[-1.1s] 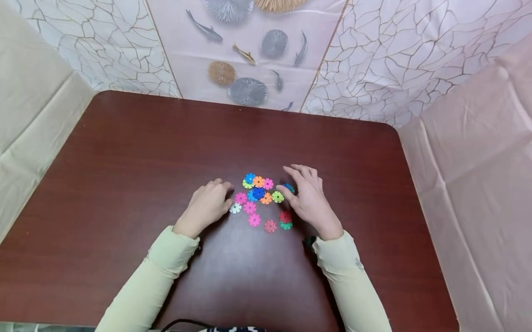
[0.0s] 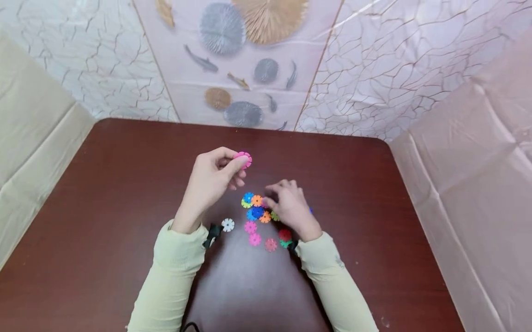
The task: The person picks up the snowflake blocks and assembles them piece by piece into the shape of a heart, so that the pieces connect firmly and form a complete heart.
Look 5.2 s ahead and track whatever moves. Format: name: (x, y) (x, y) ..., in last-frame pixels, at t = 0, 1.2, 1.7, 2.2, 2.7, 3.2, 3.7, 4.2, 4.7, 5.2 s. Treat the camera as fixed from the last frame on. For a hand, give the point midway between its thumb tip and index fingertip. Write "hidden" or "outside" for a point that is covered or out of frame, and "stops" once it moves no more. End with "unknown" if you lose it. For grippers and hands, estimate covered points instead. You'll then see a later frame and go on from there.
pink snowflake block: (244, 160) hidden (100, 140) (209, 129) (248, 153) (257, 161) stops
orange snowflake block: (257, 200) (258, 199) (278, 166) (270, 162) (273, 157) (273, 160) (270, 160) (270, 161) stops
right hand: (269, 194) (266, 199) (283, 168) (275, 161) (280, 157) (279, 160) (277, 162) (276, 162) stops

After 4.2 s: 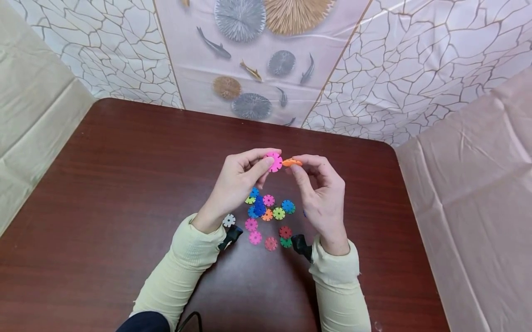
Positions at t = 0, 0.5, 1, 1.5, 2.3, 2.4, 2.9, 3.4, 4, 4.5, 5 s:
pink snowflake block: (274, 162) (273, 163) (274, 165) (274, 167) (271, 161) (268, 157) (257, 150) (259, 153) (262, 148) (268, 155) (273, 164)
orange snowflake block: (292, 163) (291, 163) (289, 165) (287, 169) (285, 164) (283, 163) (272, 152) (275, 152) (275, 158) (270, 169) (271, 179)
light blue snowflake block: (287, 206) (287, 206) (287, 206) (287, 206) (287, 206) (287, 206) (286, 205) (287, 203) (286, 183) (294, 164) (289, 167)
left hand: (283, 157) (281, 158) (282, 163) (284, 163) (283, 163) (280, 160) (270, 153) (272, 155) (273, 152) (275, 159) (279, 167)
right hand: (297, 165) (297, 165) (294, 167) (292, 170) (291, 166) (291, 168) (294, 198) (291, 200) (293, 183) (300, 168) (296, 170)

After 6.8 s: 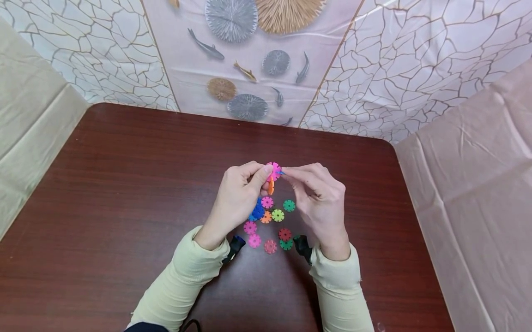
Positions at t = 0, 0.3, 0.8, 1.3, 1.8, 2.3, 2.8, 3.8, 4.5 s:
pink snowflake block: (274, 172) (270, 166) (257, 152) (253, 149) (251, 148) (269, 166) (273, 169) (273, 173) (271, 167)
orange snowflake block: (271, 186) (268, 181) (271, 159) (269, 148) (265, 142) (284, 162) (287, 168) (288, 171) (286, 162)
light blue snowflake block: (281, 172) (282, 168) (263, 140) (251, 137) (243, 135) (264, 152) (270, 158) (271, 163) (267, 157)
yellow snowflake block: (278, 215) (278, 215) (278, 215) (276, 212) (274, 190) (303, 160) (306, 165) (305, 169) (301, 157)
left hand: (280, 174) (278, 168) (262, 155) (259, 155) (258, 156) (272, 167) (275, 172) (277, 177) (276, 170)
right hand: (289, 174) (292, 169) (283, 194) (281, 205) (280, 192) (307, 156) (311, 161) (308, 164) (314, 158)

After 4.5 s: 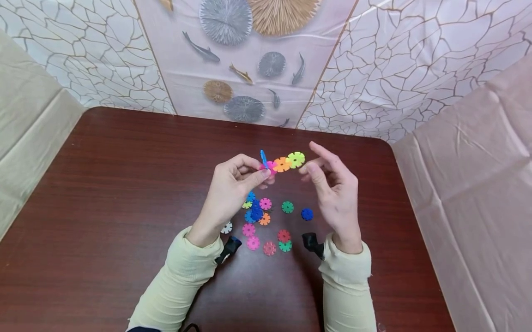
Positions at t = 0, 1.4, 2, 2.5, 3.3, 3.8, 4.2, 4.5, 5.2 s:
pink snowflake block: (268, 169) (259, 171) (267, 185) (263, 183) (265, 185) (266, 188) (263, 190) (261, 187) (253, 194)
orange snowflake block: (282, 164) (264, 159) (273, 173) (268, 171) (269, 174) (272, 176) (270, 179) (267, 178) (254, 180)
light blue snowflake block: (263, 159) (244, 166) (251, 178) (247, 176) (249, 179) (252, 182) (250, 184) (246, 180) (240, 193)
yellow snowflake block: (296, 160) (270, 146) (279, 160) (275, 158) (276, 162) (278, 164) (278, 167) (274, 166) (255, 165)
green snowflake block: (287, 207) (290, 167) (292, 166) (287, 167) (290, 168) (289, 169) (287, 172) (286, 171) (268, 167)
left hand: (272, 172) (264, 158) (276, 166) (273, 165) (276, 168) (280, 170) (280, 173) (276, 172) (266, 166)
right hand: (310, 159) (296, 168) (296, 170) (296, 171) (296, 171) (296, 173) (294, 176) (290, 175) (304, 181)

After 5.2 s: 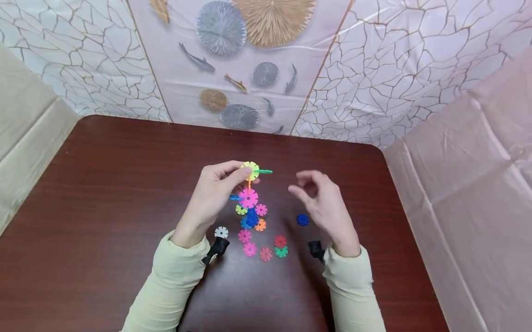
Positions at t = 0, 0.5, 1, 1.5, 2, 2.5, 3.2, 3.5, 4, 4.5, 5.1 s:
yellow snowflake block: (250, 171) (246, 171) (249, 173) (253, 177) (257, 180) (259, 179) (256, 172) stops
green snowflake block: (263, 172) (259, 171) (262, 176) (267, 181) (267, 185) (270, 185) (268, 179) stops
dark blue snowflake block: (303, 219) (301, 215) (291, 188) (282, 187) (281, 189) (286, 188) stops
left hand: (260, 171) (256, 170) (259, 171) (265, 175) (269, 179) (271, 179) (262, 168) (262, 168) (262, 172) stops
right hand: (298, 185) (308, 215) (298, 187) (289, 183) (288, 185) (290, 184) (286, 181) (290, 179) stops

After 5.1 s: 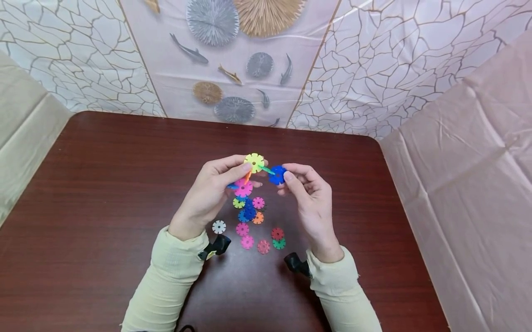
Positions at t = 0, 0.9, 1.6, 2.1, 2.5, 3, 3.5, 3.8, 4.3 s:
pink snowflake block: (243, 187) (254, 210) (248, 200) (246, 201) (245, 204) (246, 207) stops
orange snowflake block: (248, 176) (251, 196) (243, 187) (240, 190) (240, 192) (242, 195) (240, 198) hidden hidden
light blue snowflake block: (233, 186) (239, 216) (233, 208) (231, 208) (229, 211) (231, 213) (229, 214) stops
yellow snowflake block: (254, 163) (247, 183) (237, 174) (234, 177) (240, 181) (236, 176) stops
green snowflake block: (267, 170) (261, 178) (250, 168) (248, 170) (253, 170) hidden hidden hidden hidden
dark blue snowflake block: (278, 175) (272, 174) (261, 163) (260, 165) (262, 168) (264, 171) (262, 173) stops
red snowflake block: (278, 233) (278, 233) (278, 232) (277, 184) (279, 176) (279, 178) (276, 179) stops
green snowflake block: (279, 243) (279, 243) (279, 242) (272, 222) stops
left hand: (261, 164) (268, 170) (258, 159) (258, 157) (265, 158) (269, 161) (270, 164) stops
right hand: (289, 172) (287, 180) (284, 231) (283, 188) (285, 180) (282, 181) (279, 182) stops

